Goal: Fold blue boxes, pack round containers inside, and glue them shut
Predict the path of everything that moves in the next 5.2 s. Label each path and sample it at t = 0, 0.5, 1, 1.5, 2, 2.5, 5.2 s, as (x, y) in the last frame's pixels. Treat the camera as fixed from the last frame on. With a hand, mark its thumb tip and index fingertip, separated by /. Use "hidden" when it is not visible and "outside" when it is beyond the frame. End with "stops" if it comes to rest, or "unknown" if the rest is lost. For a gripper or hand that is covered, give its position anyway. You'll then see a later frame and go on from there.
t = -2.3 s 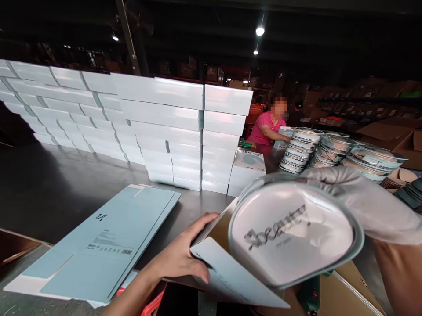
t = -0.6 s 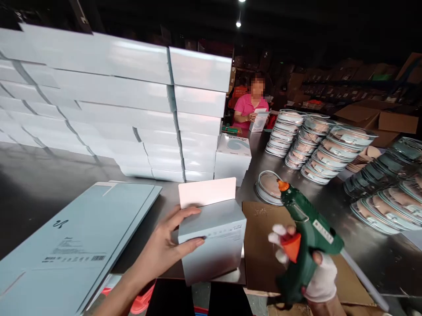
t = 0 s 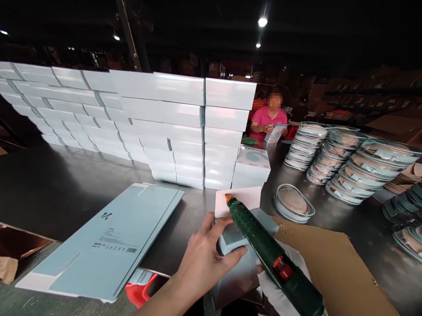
green hot glue gun: (274, 259) (314, 256) (301, 252) (300, 250) (300, 250) (300, 250) (316, 248)
light blue cardboard box: (237, 250) (238, 247) (230, 247) (227, 247) (241, 246) (258, 150) (256, 151)
light blue cardboard box: (109, 239) (109, 239) (109, 239) (109, 239) (109, 239) (109, 239) (233, 294)
left hand: (239, 246)/(235, 223) (227, 243)/(226, 221) (214, 256)/(221, 230) (214, 255)/(222, 252) (197, 222)/(206, 209) unknown
right hand: (258, 268)/(256, 260) (302, 265)/(290, 269) (301, 249)/(304, 246) (244, 263)/(233, 252) unknown

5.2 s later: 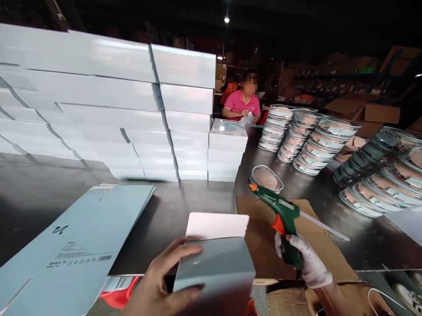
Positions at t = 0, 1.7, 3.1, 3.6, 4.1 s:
green hot glue gun: (282, 213) (273, 220) stops
light blue cardboard box: (214, 268) (209, 279) hidden (180, 239) (220, 233)
round clear beauty container: (266, 179) (266, 179) (266, 179) (282, 165) (250, 204)
left hand: (199, 283)/(201, 255) (181, 309)/(188, 267) unknown
right hand: (285, 224)/(278, 239) (263, 250)/(266, 220) (270, 204)/(255, 194) (293, 166)/(290, 163) (243, 172)/(242, 174)

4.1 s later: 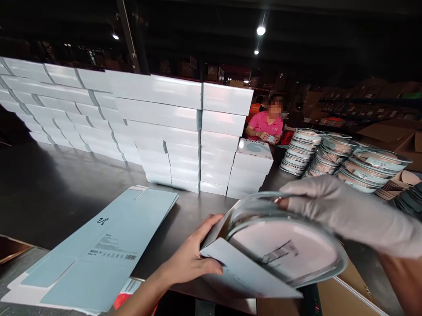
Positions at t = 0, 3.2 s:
light blue cardboard box: (241, 263) (224, 248)
left hand: (222, 275)/(224, 217) (209, 259)/(216, 234)
right hand: (277, 206)/(272, 206) (283, 252)/(293, 223)

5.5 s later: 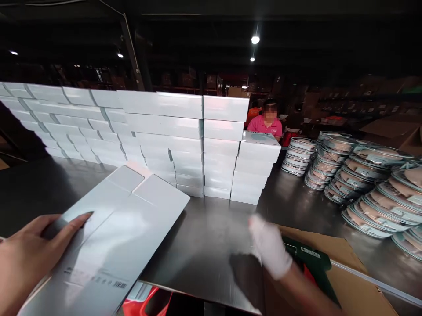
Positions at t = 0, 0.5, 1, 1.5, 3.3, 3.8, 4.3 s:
green hot glue gun: (311, 262) (311, 262) (311, 262) (311, 262) hidden (312, 314) (314, 253)
light blue cardboard box: hidden (200, 282) (228, 280) (240, 248) (232, 288) (229, 303) (235, 312)

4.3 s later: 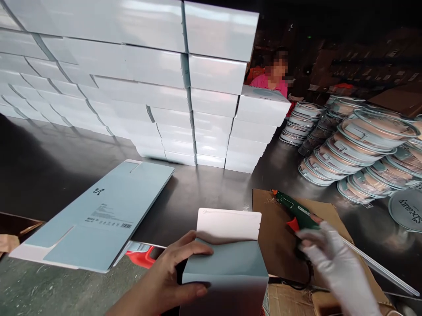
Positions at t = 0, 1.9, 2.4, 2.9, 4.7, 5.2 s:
green hot glue gun: (303, 217) (303, 217) (303, 217) (303, 217) hidden (304, 232)
light blue cardboard box: (226, 268) hidden (231, 234) (218, 224) (237, 221) (232, 221)
round clear beauty container: (381, 130) (372, 126) (300, 167) (214, 216) hidden hidden
right hand: (292, 251)/(301, 214) (385, 117)/(384, 119) unknown

